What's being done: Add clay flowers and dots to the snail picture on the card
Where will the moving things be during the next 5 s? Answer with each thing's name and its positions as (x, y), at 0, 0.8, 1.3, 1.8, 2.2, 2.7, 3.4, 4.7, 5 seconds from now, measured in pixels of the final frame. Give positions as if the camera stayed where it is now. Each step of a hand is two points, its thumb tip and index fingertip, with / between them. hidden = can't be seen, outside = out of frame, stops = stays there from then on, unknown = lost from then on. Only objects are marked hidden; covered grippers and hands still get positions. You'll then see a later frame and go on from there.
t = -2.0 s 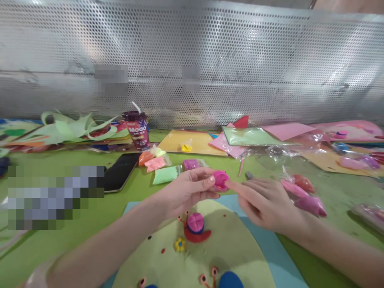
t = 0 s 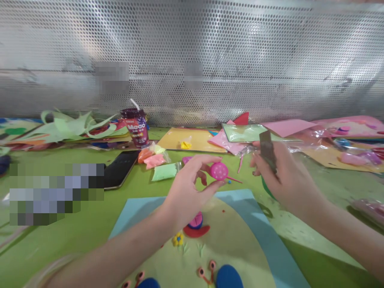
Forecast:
pink dotted clay disc: (219, 171) (225, 180) (231, 184) (232, 184) (231, 184) (231, 184) (231, 185) (232, 189) (230, 190)
black utility knife: (268, 154) (255, 189) (282, 226) (280, 230) (279, 230) (276, 230) (273, 225) (287, 232) (285, 232)
left hand: (223, 180)/(221, 163) (234, 189)/(226, 169) (241, 196)/(226, 181) (236, 194)/(226, 181) (236, 194)/(226, 180) (236, 194)/(229, 181) (239, 192)/(230, 178) (231, 180)/(241, 182) (228, 177)/(239, 183)
right hand: (256, 158)/(254, 154) (242, 188)/(243, 200) (243, 191)/(251, 213) (239, 196)/(243, 216) (238, 194)/(240, 215) (237, 197)/(240, 215) (239, 190)/(240, 209) (247, 190)/(236, 210) (245, 193)/(231, 209)

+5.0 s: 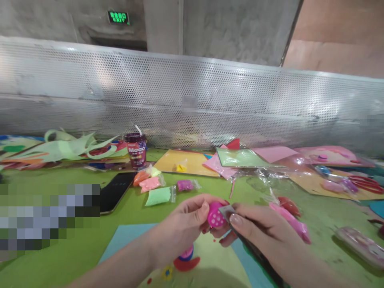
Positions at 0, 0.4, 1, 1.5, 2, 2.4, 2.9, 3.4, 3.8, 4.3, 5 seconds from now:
pink dotted clay disc: (215, 214) (216, 215) (216, 215) (217, 214) (217, 212) (218, 213) (206, 205) (204, 222) (209, 225) stops
black utility knife: (255, 252) (254, 252) (254, 252) (254, 251) (254, 251) (253, 251) (257, 242) (260, 253) (258, 262) (254, 265) (249, 265)
left hand: (213, 203)/(224, 208) (212, 202)/(224, 208) (213, 203)/(224, 209) (211, 201)/(227, 208) (212, 203)/(230, 209) (215, 202)/(228, 209) (206, 185)/(211, 208) (212, 197)/(209, 219) (210, 200)/(215, 225) (209, 201)/(220, 228) (208, 200)/(213, 240)
right hand: (225, 217)/(215, 234) (225, 217)/(212, 229) (224, 217)/(211, 228) (226, 215)/(213, 227) (227, 215)/(214, 228) (226, 215)/(215, 228) (231, 201)/(228, 220) (227, 213)/(230, 241) (228, 223)/(231, 252) (224, 230)/(214, 254) (229, 225)/(216, 257)

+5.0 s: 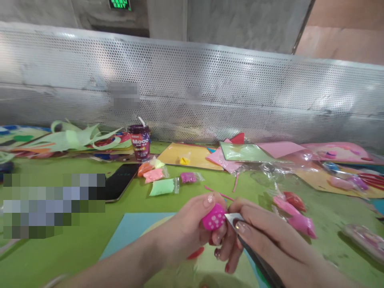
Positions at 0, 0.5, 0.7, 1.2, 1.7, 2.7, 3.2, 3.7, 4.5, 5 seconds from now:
black utility knife: (257, 258) (255, 255) (255, 254) (253, 253) (252, 249) (249, 249) (249, 248) (249, 252) (247, 260) (246, 262)
left hand: (214, 192)/(218, 231) (214, 193)/(217, 235) (214, 190)/(219, 232) (215, 186)/(218, 234) (215, 186)/(218, 226) (218, 188)/(219, 228) (216, 187)/(216, 230) (216, 189)/(210, 231) (214, 190)/(215, 227) (216, 192)/(217, 223)
right hand: (236, 217)/(222, 248) (234, 217)/(221, 226) (233, 216)/(219, 222) (232, 220)/(220, 220) (229, 209)/(216, 233) (229, 211)/(213, 236) (230, 207)/(214, 230) (224, 216)/(215, 242) (220, 231)/(210, 248) (219, 226)/(208, 252)

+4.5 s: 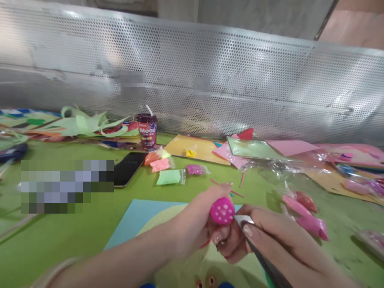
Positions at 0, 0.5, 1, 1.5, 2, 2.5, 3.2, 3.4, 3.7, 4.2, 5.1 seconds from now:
pink dotted clay disc: (223, 211) (222, 212) (222, 210) (222, 209) (222, 213) (221, 214) (222, 214) (223, 209) (221, 191) (238, 201) (238, 205)
black utility knife: (263, 258) (262, 260) (261, 256) (261, 256) (261, 259) (258, 260) (258, 260) (267, 250) (278, 245) (272, 244) (272, 244)
left hand: (226, 184)/(226, 221) (228, 187)/(228, 217) (226, 182)/(226, 219) (227, 183)/(224, 220) (229, 189)/(226, 217) (226, 191)/(226, 213) (226, 192)/(227, 217) (229, 184)/(226, 214) (223, 174)/(223, 196) (237, 185)/(238, 195) (241, 191)/(236, 197)
right hand: (235, 227)/(222, 242) (232, 221)/(220, 246) (234, 226)/(225, 249) (233, 227)/(222, 246) (233, 226)/(222, 249) (232, 230)/(220, 244) (243, 230)/(227, 229) (245, 205)/(236, 228) (240, 198)/(250, 213) (255, 198)/(247, 201) (256, 201)/(247, 204)

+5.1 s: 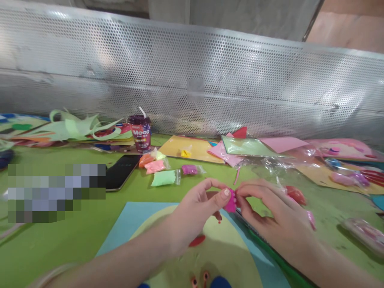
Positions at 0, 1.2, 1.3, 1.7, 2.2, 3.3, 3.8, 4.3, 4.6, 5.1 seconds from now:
pink dotted clay disc: (230, 201) (229, 200) (229, 200) (231, 201) (230, 200) (201, 192) stops
thin pink clay strip: (219, 186) (219, 186) (219, 186) (219, 186) (219, 186) (219, 186) (219, 186) (218, 188) (219, 192) (220, 198)
left hand: (232, 187)/(228, 193) (229, 184)/(228, 195) (229, 185)/(228, 193) (231, 188)/(227, 195) (228, 186)/(227, 197) (204, 191)/(201, 190) (203, 187)/(206, 183) (205, 190)/(210, 184) (220, 188)/(222, 190) (225, 188)/(224, 191)

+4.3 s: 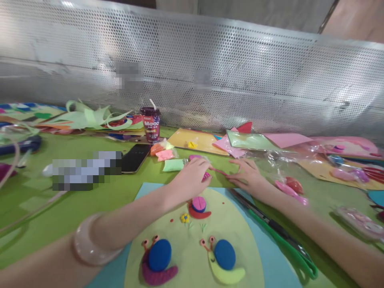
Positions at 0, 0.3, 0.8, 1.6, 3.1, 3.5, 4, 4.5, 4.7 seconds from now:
thin pink clay strip: (223, 174) (225, 173) (227, 174) (228, 174) (227, 179) stops
left hand: (212, 176)/(215, 171) (225, 174)/(227, 176) (230, 173)/(228, 176) (229, 171)/(229, 174) (225, 167)/(220, 168) (207, 152)/(206, 156) (202, 150)/(200, 155) (202, 150)/(199, 155) (200, 152)/(196, 155)
right hand: (230, 179)/(226, 179) (231, 173)/(228, 175) (230, 174)/(224, 174) (233, 174)/(230, 173) (233, 185)/(235, 188) (230, 224)/(229, 228) (251, 231)/(223, 222) (251, 233)/(226, 223) (261, 232)/(231, 213)

